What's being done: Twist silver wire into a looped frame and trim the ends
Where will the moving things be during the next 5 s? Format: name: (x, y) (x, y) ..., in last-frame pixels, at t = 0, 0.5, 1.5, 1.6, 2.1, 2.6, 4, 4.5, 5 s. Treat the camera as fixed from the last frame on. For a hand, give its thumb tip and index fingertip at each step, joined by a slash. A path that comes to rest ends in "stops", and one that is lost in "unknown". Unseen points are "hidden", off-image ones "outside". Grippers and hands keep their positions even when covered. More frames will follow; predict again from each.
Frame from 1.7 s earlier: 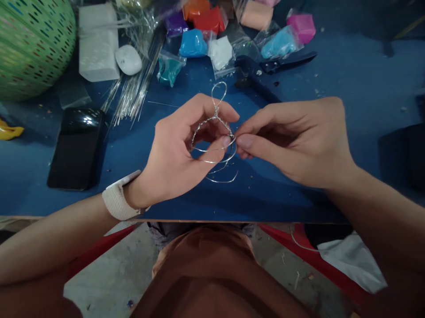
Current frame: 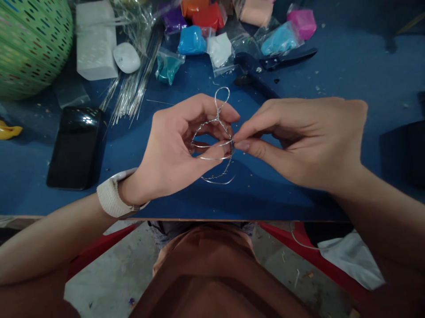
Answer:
right hand: (236, 142)/(234, 148) (235, 148)/(235, 150) (236, 140)/(226, 154) (236, 139)/(228, 151) (236, 138)/(234, 146) (248, 125)/(236, 143) (237, 135)/(235, 139) (238, 134)/(231, 143) (211, 150)/(204, 135)

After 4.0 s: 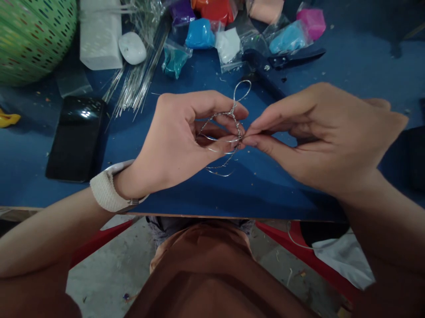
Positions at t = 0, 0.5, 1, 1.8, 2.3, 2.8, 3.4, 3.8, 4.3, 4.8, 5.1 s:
silver wire looped frame: (222, 135) (222, 135) (221, 131) (220, 129) (220, 124) (221, 125) (218, 129) (216, 131) stops
left hand: (247, 142)/(252, 126) (244, 141)/(248, 122) (243, 139)/(247, 121) (250, 140)/(241, 117) (271, 128)/(242, 110) (262, 128)/(246, 114) (234, 137)/(244, 121) (231, 135)/(239, 129) (227, 151)/(244, 127) (222, 149)/(246, 123) (229, 151)/(245, 136)
right hand: (245, 133)/(244, 135) (246, 131)/(240, 140) (219, 146)/(212, 130) (240, 135)/(239, 127) (234, 135)/(249, 139) (233, 143)/(247, 134) (227, 142)/(239, 135) (230, 141)/(237, 135) (229, 151)/(233, 142) (223, 148)/(235, 143) (227, 149)/(235, 146)

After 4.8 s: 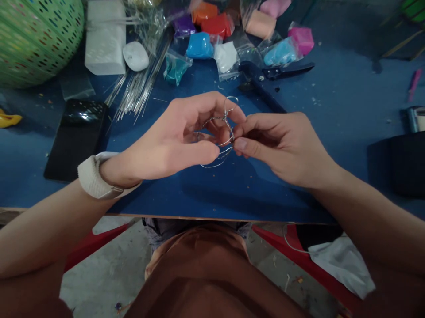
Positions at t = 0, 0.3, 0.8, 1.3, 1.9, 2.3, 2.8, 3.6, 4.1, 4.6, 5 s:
silver wire looped frame: (218, 136) (216, 138) (214, 147) (213, 148) (213, 144) (211, 142) (212, 143) (215, 144) (212, 139) (215, 142) (220, 148)
left hand: (219, 153)/(241, 129) (226, 155)/(241, 141) (229, 154)/(232, 143) (227, 149)/(234, 149) (226, 146)/(232, 144) (226, 142)/(233, 142) (231, 143)/(230, 144) (227, 144)/(231, 138) (228, 144)/(229, 137) (224, 145)/(232, 140) (223, 140)/(231, 144)
right hand: (220, 151)/(231, 147) (224, 152)/(232, 150) (222, 156)/(230, 153) (220, 152)/(229, 150) (222, 147)/(229, 146) (218, 150)/(229, 147) (221, 146)/(229, 146) (219, 140)/(230, 142) (218, 143)/(228, 144) (216, 145)/(227, 143) (220, 142)/(227, 143)

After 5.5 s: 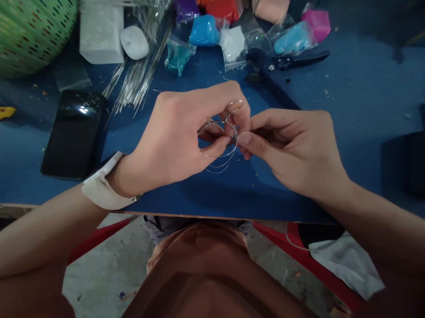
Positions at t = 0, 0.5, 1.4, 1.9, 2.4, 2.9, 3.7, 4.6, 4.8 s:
silver wire looped frame: (220, 140) (219, 135) (229, 123) (235, 134) (236, 145) (232, 153) (243, 145) (239, 143) (242, 145)
left hand: (227, 135)/(241, 137) (232, 135)/(234, 129) (254, 141)/(239, 126) (247, 131)/(246, 139) (240, 129)/(240, 132) (259, 145)/(241, 145) (251, 140)/(244, 137) (263, 137)/(245, 129) (269, 140)/(246, 134)
right hand: (223, 138)/(234, 143) (226, 132)/(239, 139) (246, 124)/(253, 132) (245, 127)/(253, 136) (246, 131)/(254, 136) (241, 135)/(246, 138) (253, 121)/(253, 128) (245, 122)/(246, 127) (245, 122)/(249, 131)

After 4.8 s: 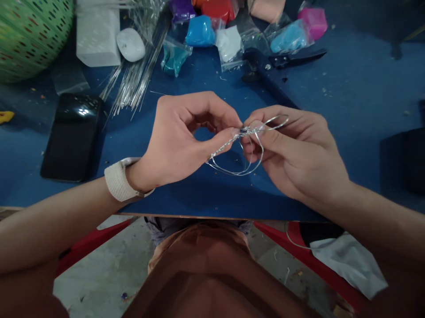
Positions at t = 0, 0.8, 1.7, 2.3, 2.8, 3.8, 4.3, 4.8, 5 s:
silver wire looped frame: (238, 146) (236, 150) (238, 156) (233, 160) (227, 150) (229, 147) (236, 140) stops
left hand: (264, 140)/(241, 134) (271, 143)/(238, 137) (235, 171)/(250, 145) (237, 137)/(253, 140) (237, 139)/(256, 114) (253, 144)/(243, 138) (248, 154)/(243, 130) (263, 148)/(245, 131) (261, 151)/(247, 130)
right hand: (240, 122)/(245, 131) (241, 128)/(245, 130) (241, 130)/(247, 135) (237, 136)/(244, 145) (239, 130)/(243, 133) (236, 128)/(242, 133) (240, 117)/(246, 127) (229, 126)/(237, 141) (235, 128)/(238, 144)

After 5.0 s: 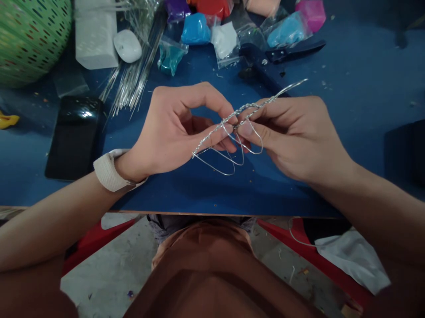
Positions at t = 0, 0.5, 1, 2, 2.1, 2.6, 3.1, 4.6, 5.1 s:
silver wire looped frame: (230, 137) (227, 140) (230, 147) (223, 152) (223, 154) (226, 154) (230, 131) (228, 131) (224, 100)
left hand: (253, 145)/(241, 125) (234, 135)/(238, 141) (237, 141)/(237, 134) (228, 141)/(225, 140) (227, 137)/(223, 140) (224, 127)/(219, 135) (238, 130)/(230, 136) (235, 113)/(221, 128) (220, 124)/(224, 129)
right hand: (229, 123)/(233, 140) (229, 131)/(240, 147) (225, 130)/(241, 144) (235, 131)/(235, 141) (233, 133)/(234, 143) (218, 134)/(233, 144) (241, 122)/(236, 135) (252, 125)/(241, 135) (240, 122)/(238, 126)

